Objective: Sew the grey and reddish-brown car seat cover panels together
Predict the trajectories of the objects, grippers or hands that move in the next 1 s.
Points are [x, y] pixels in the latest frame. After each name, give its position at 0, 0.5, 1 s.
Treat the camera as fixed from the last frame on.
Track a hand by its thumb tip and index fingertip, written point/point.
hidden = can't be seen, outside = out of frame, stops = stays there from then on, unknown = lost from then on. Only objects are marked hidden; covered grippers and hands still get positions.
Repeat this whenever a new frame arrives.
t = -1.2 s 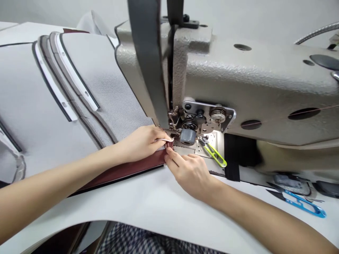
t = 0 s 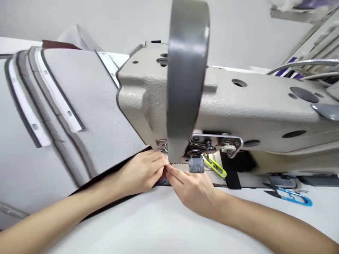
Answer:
right hand: [181, 180]/[168, 174] [182, 178]/[168, 171] [173, 192]/[166, 182]

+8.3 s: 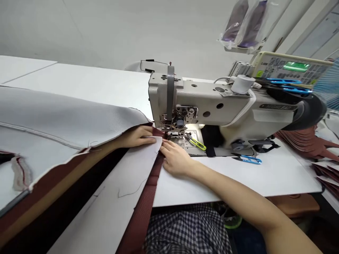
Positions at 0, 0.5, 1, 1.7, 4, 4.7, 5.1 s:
large grey and reddish-brown seat cover: [56, 138] [67, 145] [60, 145] [78, 140] [72, 145] [84, 142] [86, 141]
long narrow grey-backed panel with black edge: [114, 205] [124, 189] [117, 198] [124, 192] [140, 190] [130, 203] [133, 199]
left hand: [157, 141]/[150, 144] [156, 145]/[156, 149] [155, 147]/[155, 151] [160, 146]/[158, 147] [163, 138]/[162, 139] [157, 155]/[164, 154] [162, 152]/[165, 154]
right hand: [162, 162]/[156, 151] [194, 215]/[201, 228] [199, 229]/[202, 241] [161, 166]/[159, 162] [165, 158]/[163, 160] [158, 185]/[153, 178] [159, 178]/[157, 179]

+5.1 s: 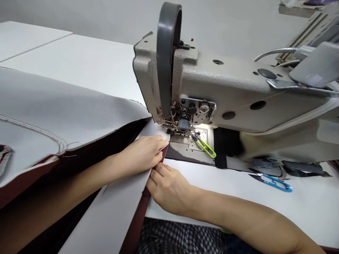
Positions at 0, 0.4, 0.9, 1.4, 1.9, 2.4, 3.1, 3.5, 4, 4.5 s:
large grey and reddish-brown seat cover: [53, 131] [71, 126] [57, 120] [70, 118] [65, 122] [83, 125] [89, 130] [54, 127] stops
long narrow grey-backed panel with black edge: [117, 201] [121, 191] [110, 189] [115, 192] [106, 198] [117, 189] [118, 189] [103, 217] stops
black elastic strip: hidden hidden hidden hidden hidden [220, 144] [225, 148] [215, 150] [148, 180] [168, 166]
left hand: [160, 150]/[163, 153] [165, 143]/[165, 145] [156, 142]/[162, 144] [166, 145]/[166, 144] [158, 147]/[160, 148] [161, 146]/[166, 143] [163, 145]/[168, 140] [169, 159]/[176, 149] [170, 150]/[174, 148] [176, 166]/[182, 170]
right hand: [150, 183]/[149, 181] [155, 180]/[152, 174] [162, 167]/[156, 161] [139, 207]/[136, 203] [137, 211]/[136, 204] [222, 164]/[212, 160] [228, 160]/[228, 166] [231, 160]/[230, 167] [158, 205]/[157, 214] [186, 166]/[184, 173]

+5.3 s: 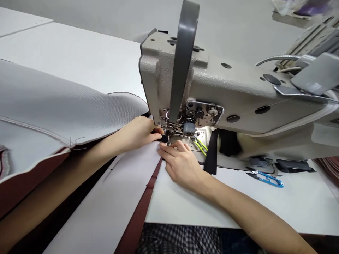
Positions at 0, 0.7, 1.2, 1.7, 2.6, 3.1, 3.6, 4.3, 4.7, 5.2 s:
large grey and reddish-brown seat cover: [53, 127] [53, 127] [53, 127] [29, 151] [81, 133] [44, 148] [55, 152] [45, 146] [50, 144] [63, 131]
long narrow grey-backed panel with black edge: [111, 201] [118, 202] [102, 222] [85, 240] [123, 213] [117, 214] [132, 188] [135, 173] [137, 169] [136, 157]
black elastic strip: [162, 138] [166, 134] [156, 128] [156, 128] hidden hidden hidden hidden hidden hidden
left hand: [161, 134]/[160, 136] [167, 128]/[166, 129] [152, 177]/[157, 161] [141, 175]/[158, 161] [158, 156]/[166, 155] [145, 169]/[159, 152] [148, 172]/[162, 167] [158, 167]/[154, 174] [159, 163]/[156, 170] [161, 145]/[162, 148]
right hand: [167, 159]/[158, 150] [171, 153]/[160, 148] [168, 180]/[165, 167] [139, 209]/[134, 193] [153, 190]/[150, 185] [159, 164]/[158, 163] [144, 230]/[139, 219] [149, 207]/[145, 201] [149, 204]/[145, 199] [152, 181]/[149, 179]

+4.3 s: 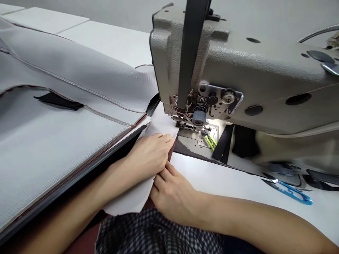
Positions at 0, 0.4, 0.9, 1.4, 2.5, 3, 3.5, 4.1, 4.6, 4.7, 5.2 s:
large grey and reddish-brown seat cover: [64, 116] [67, 115] [78, 105] [27, 143] [95, 98] [80, 118] [80, 118] [80, 118] [80, 118] [80, 118] [61, 124]
long narrow grey-backed panel with black edge: [143, 159] [145, 155] [145, 143] [162, 147] [163, 126] [161, 136] [161, 136] [161, 136] [161, 136] [161, 136] [164, 125]
black elastic strip: [222, 144] [222, 144] [222, 144] [222, 144] [222, 144] [232, 139] [236, 144] [206, 198] [207, 211] [205, 205] [158, 140]
left hand: [165, 157]/[160, 162] [166, 153]/[162, 159] [169, 136]/[170, 139] [153, 170]/[167, 159] [170, 145]/[174, 140] [209, 167]/[217, 163] [214, 164]/[225, 158] [210, 150]/[208, 147] [208, 191]/[213, 185] [201, 189]/[208, 183] [158, 143]/[162, 142]
right hand: [152, 192]/[149, 186] [153, 189]/[150, 184] [157, 168]/[156, 166] [152, 194]/[148, 182] [196, 167]/[186, 166] [226, 149]/[220, 150] [236, 157]/[229, 147] [207, 233]/[198, 235] [213, 190]/[214, 195] [212, 187]/[212, 192] [174, 146]/[168, 144]

